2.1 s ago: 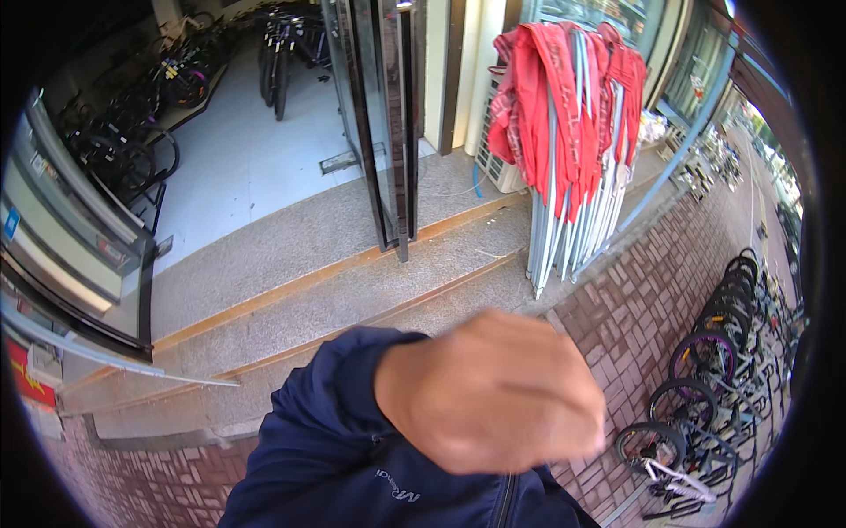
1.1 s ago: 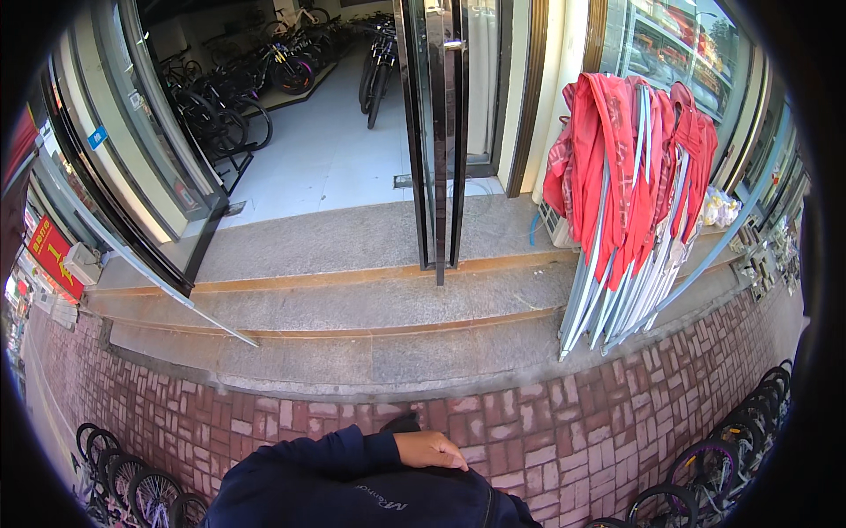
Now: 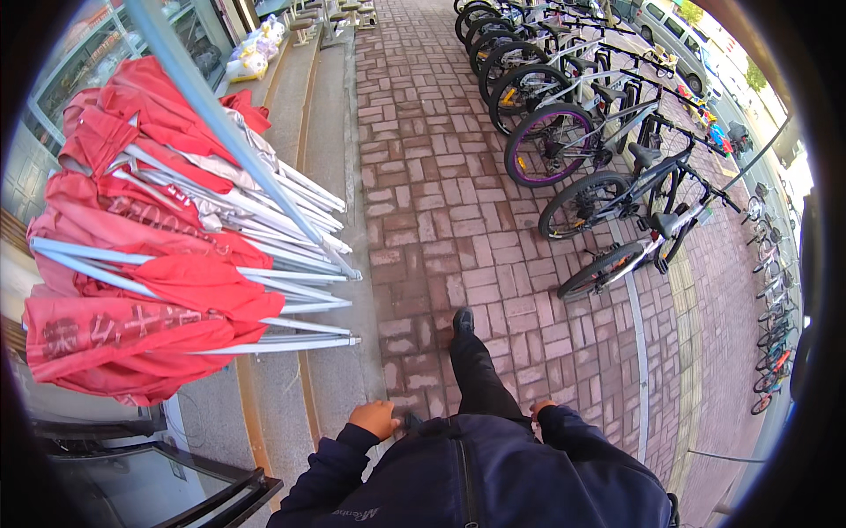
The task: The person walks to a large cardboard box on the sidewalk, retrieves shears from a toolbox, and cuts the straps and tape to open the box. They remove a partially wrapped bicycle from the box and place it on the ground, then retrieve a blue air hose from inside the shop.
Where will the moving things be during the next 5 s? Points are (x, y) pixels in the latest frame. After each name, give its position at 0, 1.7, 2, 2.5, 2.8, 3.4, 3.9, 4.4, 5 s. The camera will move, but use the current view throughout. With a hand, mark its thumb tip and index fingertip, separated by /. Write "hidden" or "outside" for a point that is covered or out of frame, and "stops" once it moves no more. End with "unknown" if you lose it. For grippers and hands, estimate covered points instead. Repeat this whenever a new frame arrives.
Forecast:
left hand: (395, 421)/(386, 412) (361, 128)/(361, 134) (365, 99)/(362, 104) outside outside outside outside/(394, 0) outside outside
right hand: (529, 419)/(532, 416) (474, 106)/(475, 110) (467, 84)/(469, 87) (463, 71)/(463, 76) (451, 37)/(452, 40) (452, 28)/(451, 29) (451, 9)/(451, 11) outside outside

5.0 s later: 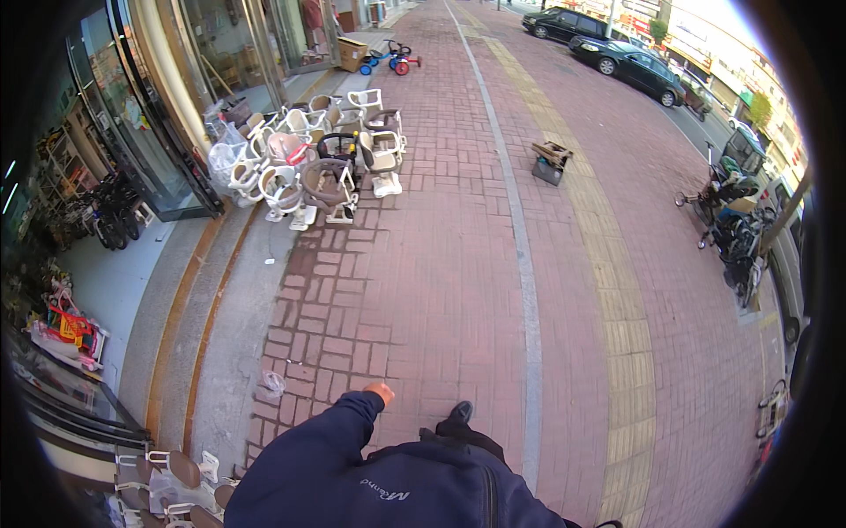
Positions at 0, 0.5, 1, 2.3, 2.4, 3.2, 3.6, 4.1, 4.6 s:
left hand: (393, 396)/(388, 394) (413, 391)/(406, 397) (490, 202)/(485, 205) (595, 157)/(593, 159) (590, 164)/(588, 166) (611, 146)/(609, 146) (636, 143)/(634, 145) (639, 143)/(637, 145) (665, 140)/(664, 141)
right hand: (518, 477)/(516, 481) (579, 321)/(574, 324) (593, 338)/(589, 345) (630, 257)/(628, 261) (632, 247)/(630, 253) (654, 206)/(654, 212) (660, 205)/(658, 208) (695, 145)/(694, 149) (719, 164)/(720, 169)

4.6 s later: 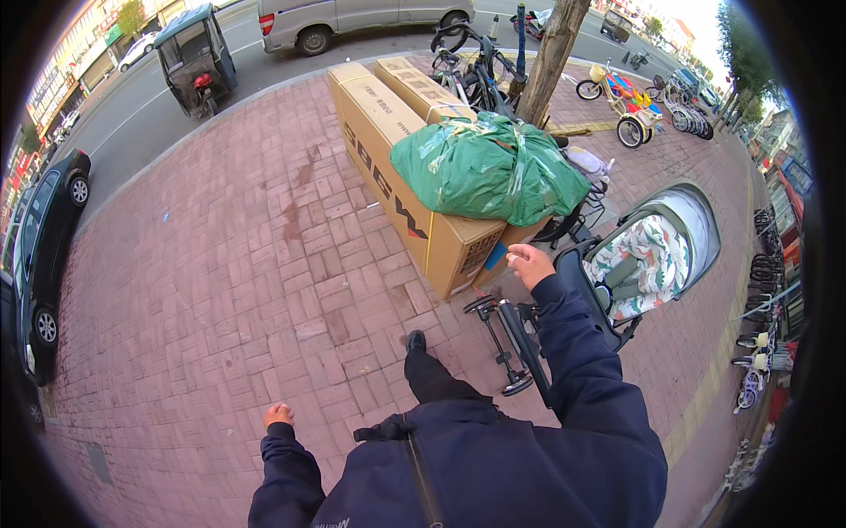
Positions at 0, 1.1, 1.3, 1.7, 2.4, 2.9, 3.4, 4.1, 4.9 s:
green wrapped bundle: (489, 169) (477, 170) (487, 161) (502, 120) (381, 101) (379, 115) (382, 98) (374, 97) (373, 101)
Trinx cardboard box with yellow straps: (403, 178) (403, 178) (403, 178) (403, 178) (403, 178) (407, 229) (402, 217) (376, 230) (364, 214)
left hand: (284, 406)/(284, 403) (302, 224)/(302, 228) (316, 221)/(316, 223) (328, 215)/(328, 220) (318, 105)/(315, 109) (326, 105)/(315, 107) (363, 107)/(355, 87) (348, 106)/(346, 82) (344, 105)/(344, 87)
right hand: (509, 257)/(508, 250) (541, 180)/(564, 195) (558, 171)/(580, 194) (563, 134)/(579, 154) (349, 85)/(361, 91) (455, 225)/(467, 237) (454, 236)/(456, 246) (404, 242)/(401, 258) (376, 236)/(368, 243)

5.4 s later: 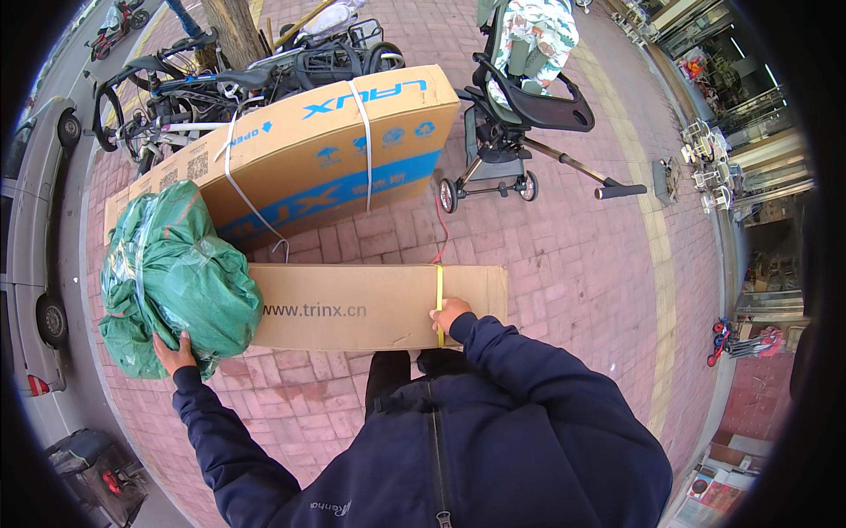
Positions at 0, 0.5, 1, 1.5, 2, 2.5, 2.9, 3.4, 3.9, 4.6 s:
Trinx cardboard box with yellow straps: (317, 308) (322, 306) (313, 308) (315, 310) (329, 299) (372, 300) (373, 296) (365, 288) (365, 278) (320, 282)
stroller with patterned seat: (526, 86) (526, 86) (526, 86) (526, 86) (526, 86) (537, 87) (518, 62) (492, 38) (484, 23) (484, 23)
left hand: (181, 334)/(153, 330) (178, 331)/(149, 329) (184, 330)/(148, 328) (188, 337)/(146, 330) (347, 327)/(315, 290) (424, 329)/(372, 312) (422, 333)/(371, 316) (426, 340)/(374, 326) (453, 318)/(417, 336) (397, 295)/(364, 320)
right hand: (432, 311)/(436, 317) (428, 311)/(434, 317) (437, 308)/(441, 313) (448, 312)/(456, 316) (534, 263)/(529, 270) (594, 175)/(586, 187) (581, 134)/(572, 145) (569, 101)/(563, 110) (527, 162)/(524, 165) (366, 110)/(368, 121)

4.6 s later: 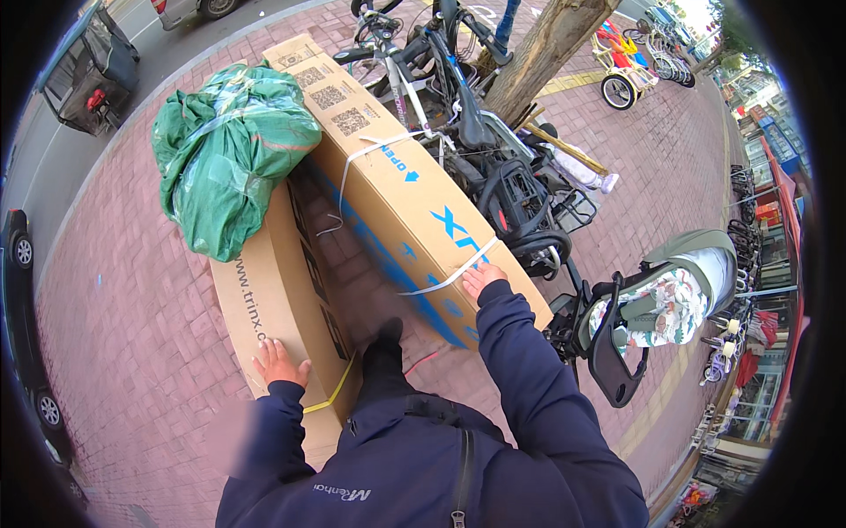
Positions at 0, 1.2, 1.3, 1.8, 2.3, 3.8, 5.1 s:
Trinx cardboard box with yellow straps: (275, 301) (272, 293) (270, 291) (274, 296) (305, 294) stops
LAUX cardboard box with white straps: (397, 198) (403, 263) (410, 271) (434, 351) (458, 405) (487, 445) outside
left hand: (307, 364)/(274, 341) (329, 371)/(293, 341) (329, 372)/(293, 342) (316, 365)/(285, 337) (455, 459)/(454, 449) (523, 465)/(514, 472) outside
right hand: (481, 261)/(474, 265) (478, 339)/(478, 348) (481, 363)/(481, 370) (495, 445)/(495, 448) (483, 480)/(480, 476) outside outside

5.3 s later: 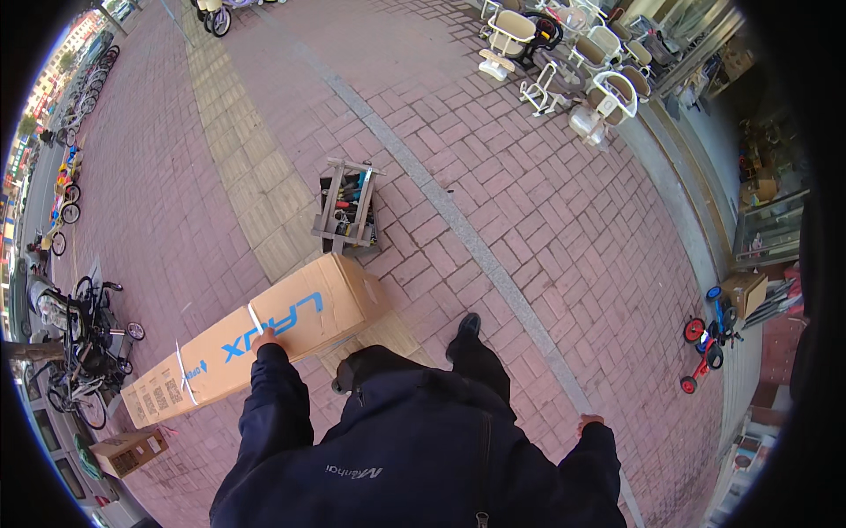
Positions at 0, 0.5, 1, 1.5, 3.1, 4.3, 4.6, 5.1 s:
LAUX cardboard box with white straps: (251, 343) (249, 347) (256, 324) (283, 305) (287, 285) (290, 293) (299, 289) (353, 293)
wooden folding stool: (345, 203) (345, 203) (345, 203) (347, 212) (470, 249) (468, 245) (471, 256) (457, 250)
open toolbox full of tools: (348, 215) (348, 215) (348, 215) (348, 215) (348, 215) (368, 216) stops
left hand: (276, 332)/(269, 336) (286, 337)/(265, 346) (375, 303)/(327, 310) (370, 304)/(318, 317) (356, 301)/(312, 315) (361, 304)/(310, 325) (356, 306)/(314, 323) (343, 306)/(296, 315)
right hand: (580, 414)/(578, 420) (556, 215)/(554, 215) (423, 233)/(424, 227) (360, 251)/(358, 240) (480, 245)/(482, 246) (413, 233)/(407, 232) (489, 264)/(484, 259) (473, 255)/(468, 257)

